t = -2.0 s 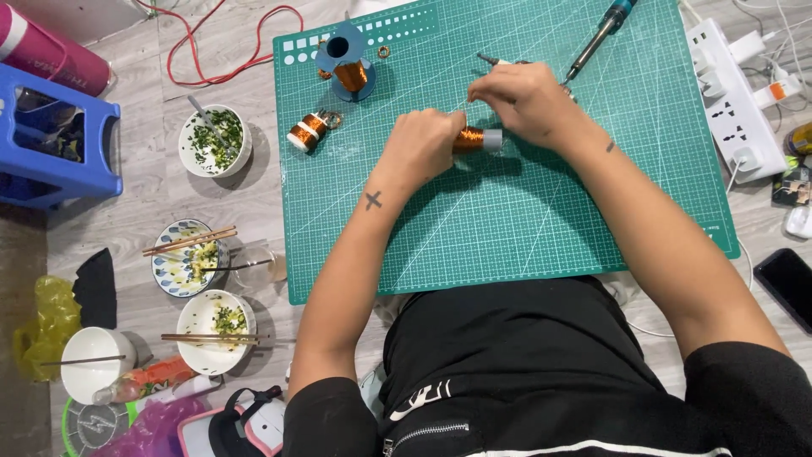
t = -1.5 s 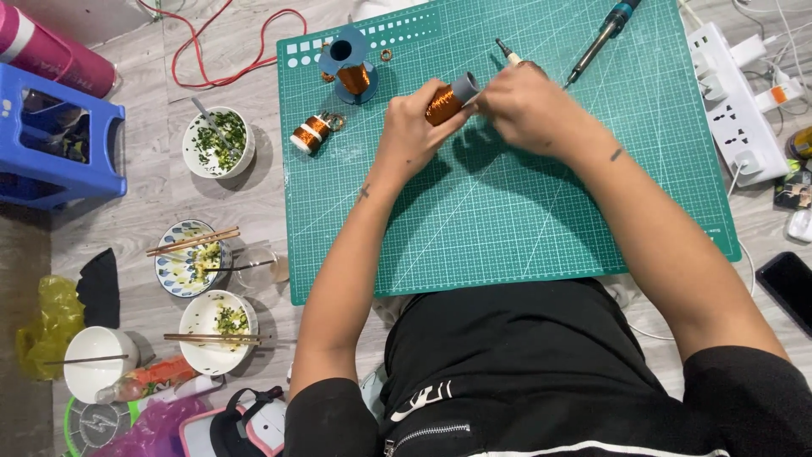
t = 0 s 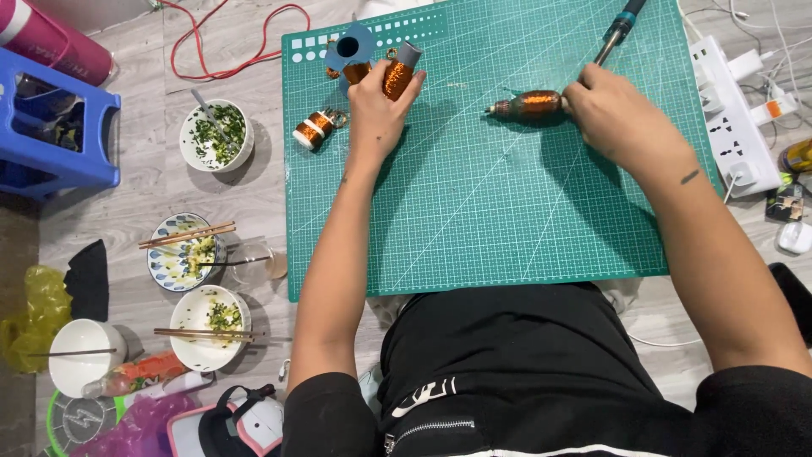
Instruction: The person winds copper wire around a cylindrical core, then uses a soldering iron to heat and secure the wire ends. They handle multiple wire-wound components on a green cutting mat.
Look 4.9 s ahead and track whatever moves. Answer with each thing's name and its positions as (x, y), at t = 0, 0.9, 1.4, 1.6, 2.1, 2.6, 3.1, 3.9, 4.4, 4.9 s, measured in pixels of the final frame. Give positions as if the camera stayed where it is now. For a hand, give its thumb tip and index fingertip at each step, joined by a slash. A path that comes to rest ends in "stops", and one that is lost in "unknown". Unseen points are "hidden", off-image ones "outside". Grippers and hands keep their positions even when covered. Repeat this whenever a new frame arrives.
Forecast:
gray tube wound with copper wire: (397, 79) (76, 78) (301, 84) (422, 107) (435, 100) (434, 106) (448, 126) (448, 128) (449, 129) (447, 121)
copper-wound motor armature with shaft: (534, 108) (584, 106) stops
left hand: (423, 74)/(407, 83) (98, 37)/(95, 46) (359, 100)/(338, 56) (457, 125)/(446, 97) (467, 109)/(449, 112) (454, 113)/(437, 121) (460, 133)/(445, 131) (460, 139)/(444, 133) (461, 139)/(445, 134) (464, 133)/(449, 128)
right hand: (578, 109)/(576, 100) (609, 114)/(628, 117) (607, 90)/(615, 109) (541, 104)/(530, 102) (475, 139)/(463, 140) (496, 124)/(474, 108) (522, 123)/(499, 107) (520, 136)/(538, 138) (524, 113)/(519, 139) (479, 140)/(488, 83)

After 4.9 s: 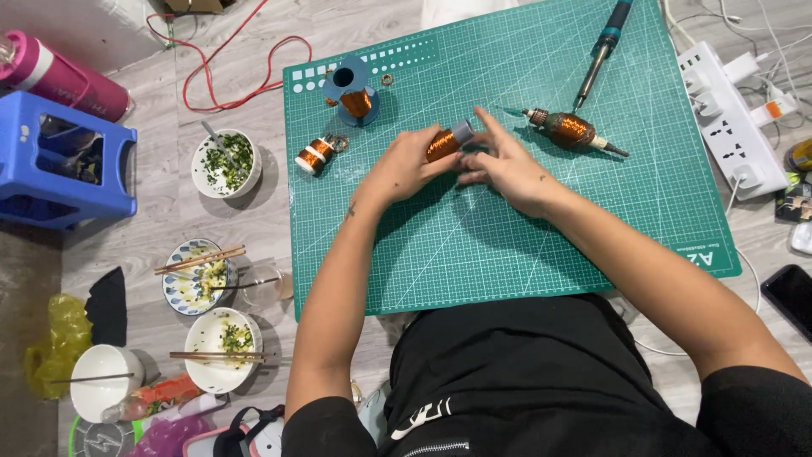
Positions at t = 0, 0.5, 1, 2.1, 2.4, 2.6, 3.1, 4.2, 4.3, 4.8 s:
gray tube wound with copper wire: (440, 145) (437, 134) (443, 152) (483, 176) (465, 159) (446, 130) (469, 174) (459, 136) (454, 124) (455, 148)
left hand: (457, 156)/(443, 151) (454, 146)/(449, 147) (449, 165)/(447, 153) (468, 189)/(473, 162) (481, 179)/(477, 151) (468, 138)/(458, 116) (469, 191)/(469, 161) (467, 143)/(477, 129) (461, 128)/(469, 124) (465, 163)/(452, 137)
right hand: (472, 162)/(479, 107) (469, 163)/(463, 169) (478, 171)/(472, 173) (502, 148)/(489, 158) (508, 146)/(478, 139) (484, 162)/(475, 164) (490, 138)/(478, 147) (487, 145)/(485, 156) (488, 144)/(490, 155) (481, 150)/(480, 157)

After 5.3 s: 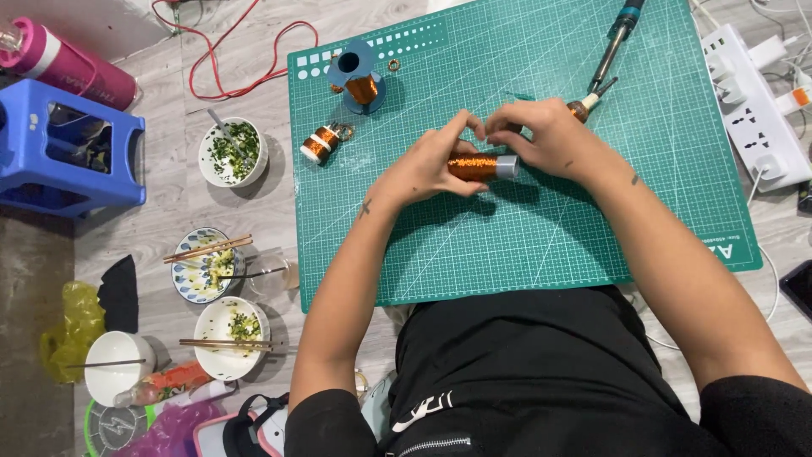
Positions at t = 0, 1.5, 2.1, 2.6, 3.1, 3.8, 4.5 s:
gray tube wound with copper wire: (473, 166) (438, 122) (444, 130) stops
copper-wound motor armature with shaft: (571, 114) (571, 114) (599, 115) (600, 115) (600, 115) (597, 116) (586, 119)
teal and black soldering iron: (622, 29) (633, 30) (669, 145) (639, 142) (632, 142) (642, 142) (655, 126)
left hand: (483, 184)/(483, 135) (452, 124)/(420, 125) (584, 139)/(588, 99) (589, 132)/(586, 97) (586, 131)/(585, 96) stops
right hand: (496, 137)/(490, 132) (626, 54)/(607, 43) (647, 152)/(657, 110) (621, 134)/(628, 106) (614, 135)/(622, 107) (631, 129)/(628, 114) (649, 109)/(656, 78)

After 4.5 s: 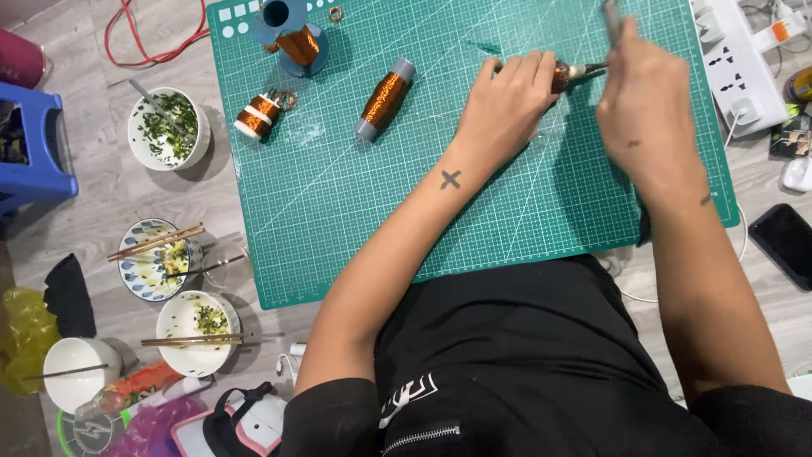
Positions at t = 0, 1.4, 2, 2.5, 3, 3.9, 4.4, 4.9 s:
teal and black soldering iron: (624, 83) (608, 125) (594, 129) (636, 116) (635, 143) (639, 97) (614, 100) (608, 106)
right hand: (618, 59)/(625, 20) (589, 81)/(589, 87) (583, 87)/(587, 94) (618, 137)/(617, 58) (631, 168)/(632, 120) (632, 148)/(652, 83) (612, 142)/(629, 110) (609, 145)/(630, 107)

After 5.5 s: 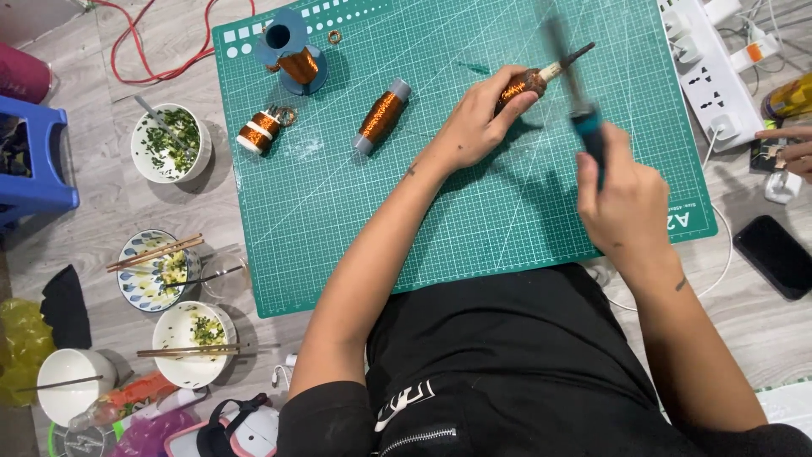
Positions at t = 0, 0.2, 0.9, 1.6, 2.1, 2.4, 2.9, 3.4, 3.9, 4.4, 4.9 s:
teal and black soldering iron: (586, 123) (594, 120) (572, 120) (587, 114) (564, 123) (569, 118) (565, 119) (558, 120) (558, 125) (605, 108) (629, 100)
right hand: (589, 156)/(604, 124) (592, 155)/(606, 118) (582, 151)/(590, 131) (592, 148)/(602, 117) (574, 153)/(585, 131) (580, 151)/(591, 129) (577, 150)/(586, 133) (569, 154)/(578, 140) (568, 159)/(576, 149) (599, 144)/(611, 120) (615, 134)/(616, 114)

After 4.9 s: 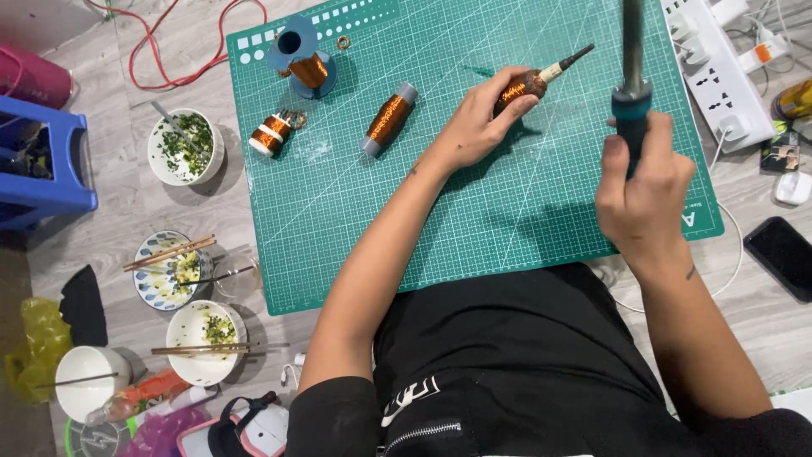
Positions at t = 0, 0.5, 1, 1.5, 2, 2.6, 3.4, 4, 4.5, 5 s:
copper-wound motor armature with shaft: (520, 90) (501, 81) (500, 83) (504, 82) (505, 85) (514, 89) (518, 86) (517, 85) (496, 80) (495, 92)
teal and black soldering iron: (631, 104) (601, 110) (583, 105) (583, 91) (589, 93) (570, 112) (564, 116) (606, 88) (620, 94) (551, 54)
left hand: (535, 100)/(538, 79) (495, 70)/(528, 67) (493, 71)/(525, 72) (504, 74)/(530, 70) (502, 78)/(529, 78) (519, 87)/(538, 84) (525, 90)/(538, 76) (524, 86)/(537, 84) (486, 62)/(520, 69) (485, 70)/(521, 84)
right hand: (617, 137)/(617, 118) (608, 147)/(612, 135) (585, 142)/(590, 126) (589, 124)/(563, 115) (609, 117)/(565, 105) (594, 131)/(539, 131) (580, 137)/(533, 136) (607, 123)/(573, 97) (632, 148)/(628, 81) (550, 76)/(543, 40)

